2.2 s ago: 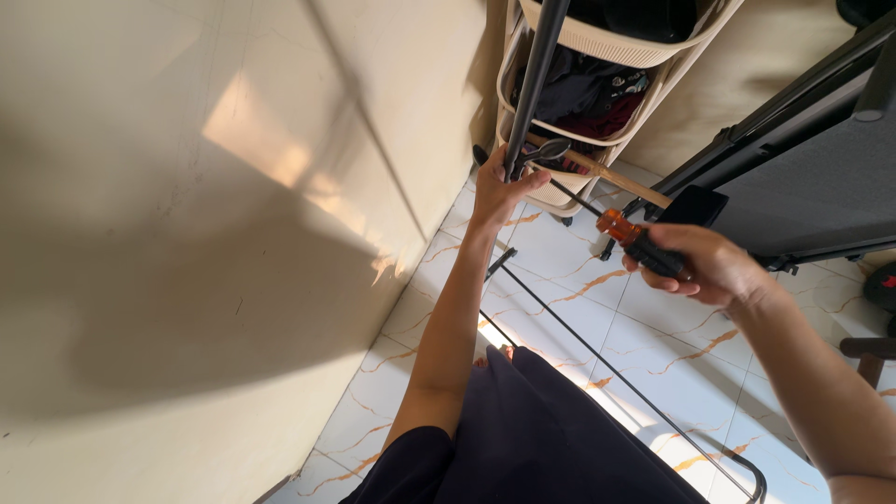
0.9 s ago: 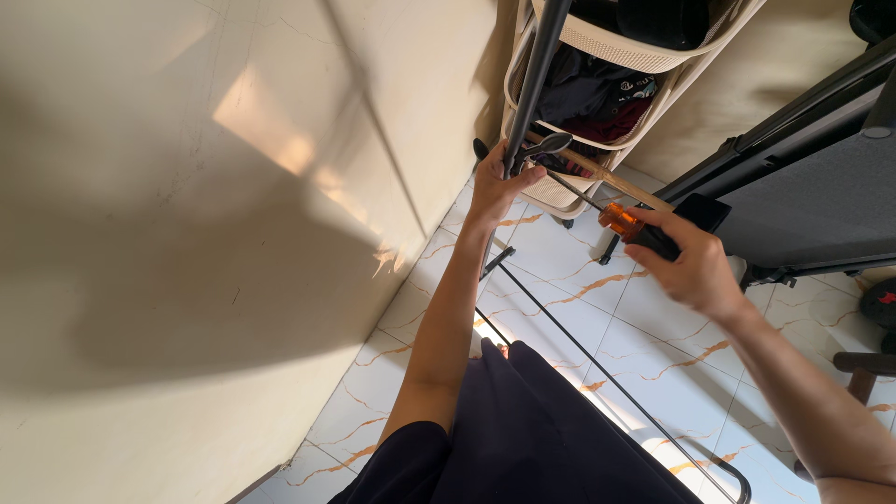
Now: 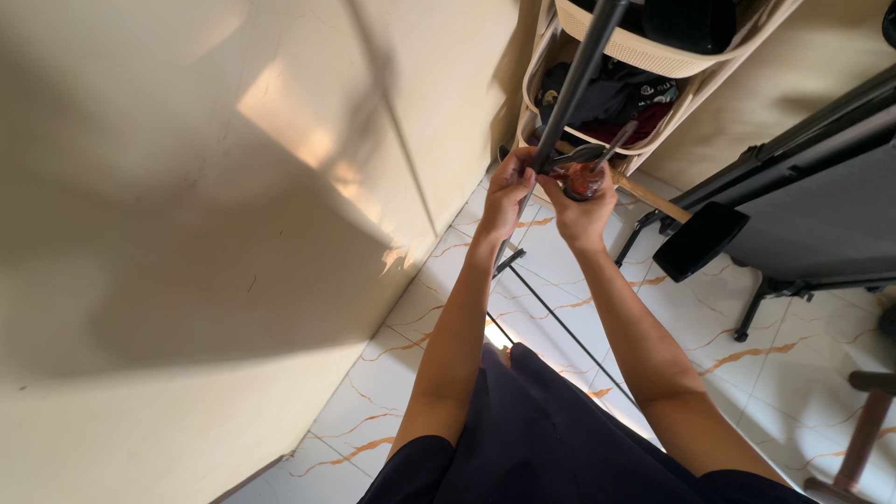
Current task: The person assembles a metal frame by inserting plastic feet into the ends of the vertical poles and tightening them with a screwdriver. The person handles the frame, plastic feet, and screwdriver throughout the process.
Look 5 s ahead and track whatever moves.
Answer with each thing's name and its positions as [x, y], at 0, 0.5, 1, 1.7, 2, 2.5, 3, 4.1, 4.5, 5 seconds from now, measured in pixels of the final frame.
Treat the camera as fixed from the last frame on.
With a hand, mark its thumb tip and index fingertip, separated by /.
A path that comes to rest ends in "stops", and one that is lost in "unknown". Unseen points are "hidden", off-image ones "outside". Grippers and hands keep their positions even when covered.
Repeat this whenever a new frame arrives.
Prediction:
orange and black screwdriver: [588, 176] [614, 165] [637, 204] [746, 475] outside outside outside outside outside outside
black plastic hook with oval tip: [573, 157] [598, 144] [618, 171] [764, 446] outside outside outside outside stops
left hand: [536, 167]/[544, 153] [558, 159]/[565, 145] [551, 168]/[556, 155] [698, 401]/[710, 397] outside outside outside outside outside outside
right hand: [540, 174]/[567, 164] [562, 164]/[576, 156] [582, 206]/[599, 197] [694, 444]/[707, 438] outside outside outside outside outside outside

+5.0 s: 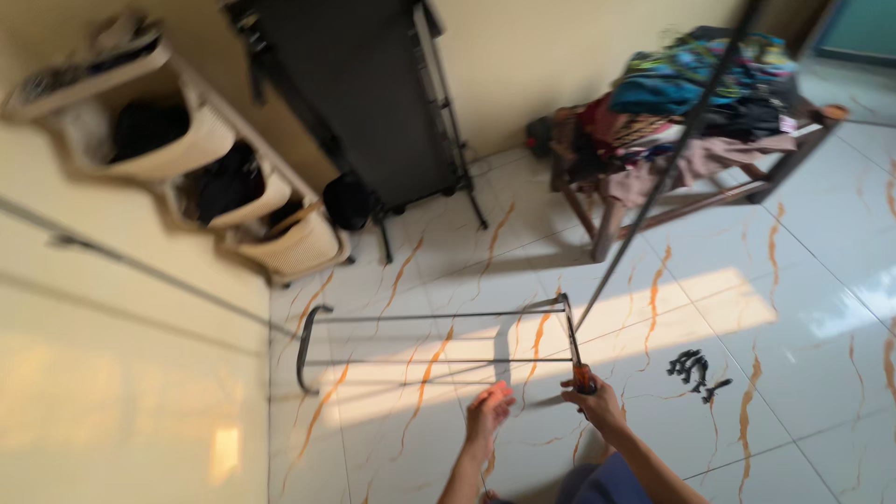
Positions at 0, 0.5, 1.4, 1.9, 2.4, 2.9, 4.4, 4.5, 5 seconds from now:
orange and black screwdriver: [581, 374] [420, 310] [50, 190] [6, 153] outside outside outside outside outside
left hand: [503, 389]/[506, 380] [333, 387]/[340, 372] [66, 214]/[52, 210] [4, 181]/outside outside outside outside outside outside
right hand: [561, 391]/[565, 380] [408, 336]/[417, 328] [57, 99]/[62, 72] [30, 75]/[40, 61] [87, 122]/[105, 107] [91, 122]/[111, 107] [103, 136]/[121, 119] [109, 138]/[126, 123] [96, 134]/[113, 120]

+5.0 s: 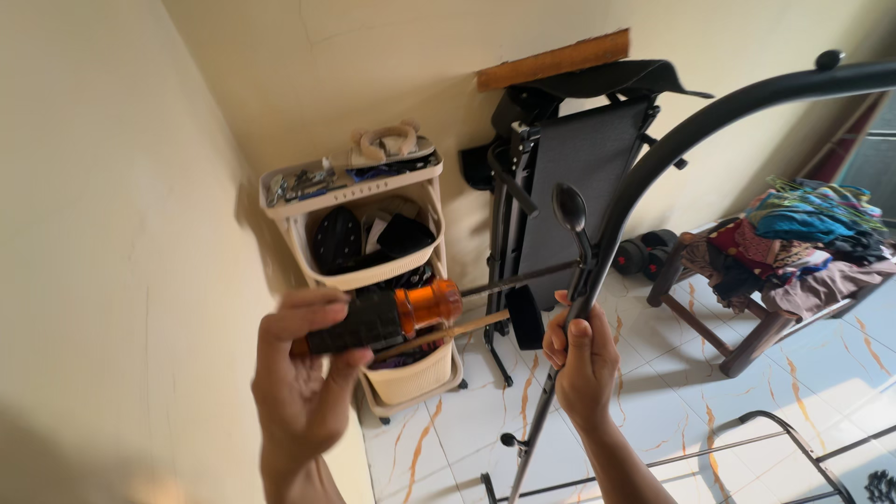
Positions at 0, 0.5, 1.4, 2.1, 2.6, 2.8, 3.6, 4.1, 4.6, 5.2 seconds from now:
orange and black screwdriver: [427, 304] [375, 315] [409, 290] [404, 271] [387, 281] [376, 279] [375, 290] [379, 295] [387, 297] [407, 305]
left hand: [362, 342]/[338, 308] [296, 333]/[310, 328] [355, 331]/[320, 301] [336, 292]/[323, 273] [310, 295]/[299, 275] [279, 328]/[257, 270] [290, 342]/[268, 309] [303, 350]/[274, 313] [288, 341]/[290, 296] [336, 349]/[311, 297]
right hand: [581, 319]/[556, 298] [527, 309]/[510, 291] [546, 294]/[528, 282] [547, 294]/[529, 281] [536, 294]/[519, 282] [534, 295]/[515, 283] [530, 291]/[516, 278] [531, 296]/[515, 282] [541, 306]/[524, 293] [561, 315]/[543, 302]

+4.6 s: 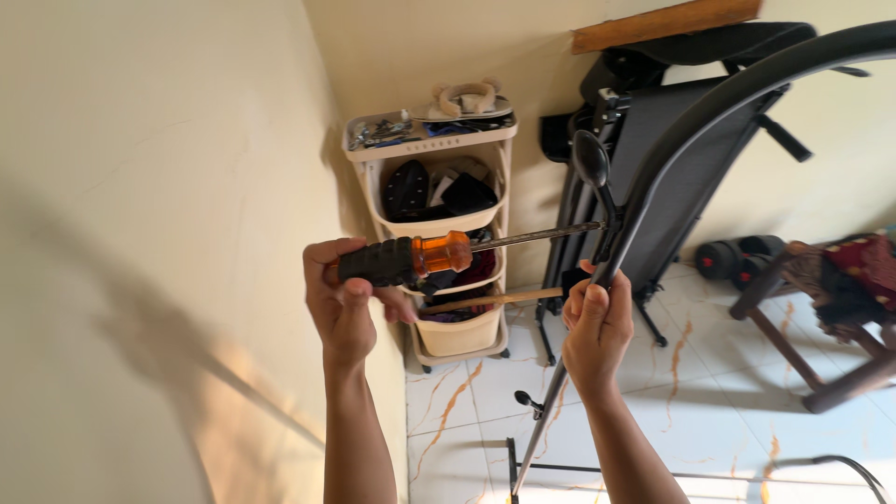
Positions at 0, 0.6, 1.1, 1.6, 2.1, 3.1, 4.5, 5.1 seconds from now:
orange and black screwdriver: [442, 253] [461, 264] [479, 246] [476, 263] [441, 297] [633, 273] [653, 292] [627, 291]
black plastic hook with oval tip: [601, 188] [601, 188] [601, 188] [601, 188] [601, 188] [591, 179] [619, 177] [574, 176]
left hand: [350, 282]/[355, 241] [391, 295]/[372, 244] [416, 285]/[384, 236] [400, 284]/[388, 250] [385, 344]/[355, 311] [608, 209]/[591, 207] [623, 223]/[610, 223] [592, 205]/[593, 223]
right hand: [596, 284]/[580, 268] [616, 296]/[599, 280] [636, 290]/[617, 274] [637, 300]/[614, 284] [635, 303]/[644, 269] [589, 261]/[601, 243] [610, 281]/[619, 262] [581, 278]/[598, 263]

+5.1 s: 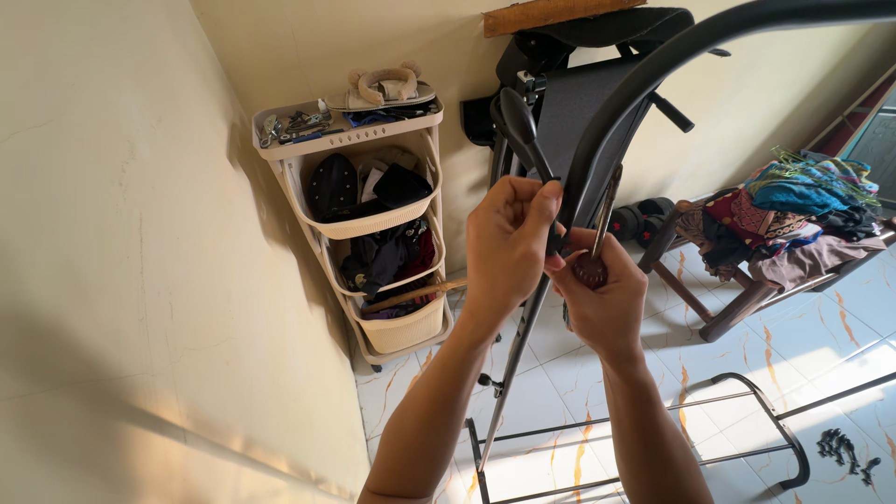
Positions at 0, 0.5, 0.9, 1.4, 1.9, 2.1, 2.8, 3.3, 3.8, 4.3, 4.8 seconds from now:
orange and black screwdriver: [592, 263] [589, 257] [580, 261] [613, 272] outside outside outside outside outside outside outside
black plastic hook with oval tip: [535, 157] [524, 159] [513, 180] [454, 253] [775, 392] [888, 456] outside outside outside outside outside
left hand: [554, 184]/[555, 201] [549, 162]/[545, 176] [538, 183]/[532, 197] [455, 257]/[473, 267] [782, 408]/[781, 410] outside/[890, 478] outside outside outside outside outside
right hand: [548, 257]/[562, 240] [549, 254]/[561, 227] [543, 256]/[552, 233] [570, 264]/[583, 239] [836, 446]/[843, 437] outside outside outside outside outside outside

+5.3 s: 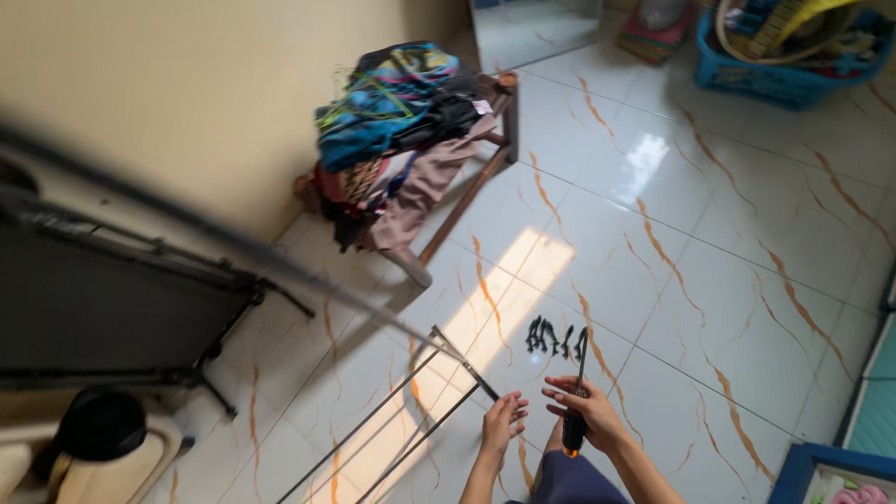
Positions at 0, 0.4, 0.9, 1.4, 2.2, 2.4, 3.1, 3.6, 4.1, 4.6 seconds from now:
orange and black screwdriver: [578, 395] [358, 471] outside outside outside outside outside outside outside outside
left hand: [512, 393]/[523, 389] outside outside outside outside outside outside outside outside outside
right hand: [561, 394]/[554, 380] [343, 486]/[334, 472] outside outside outside outside outside outside outside outside

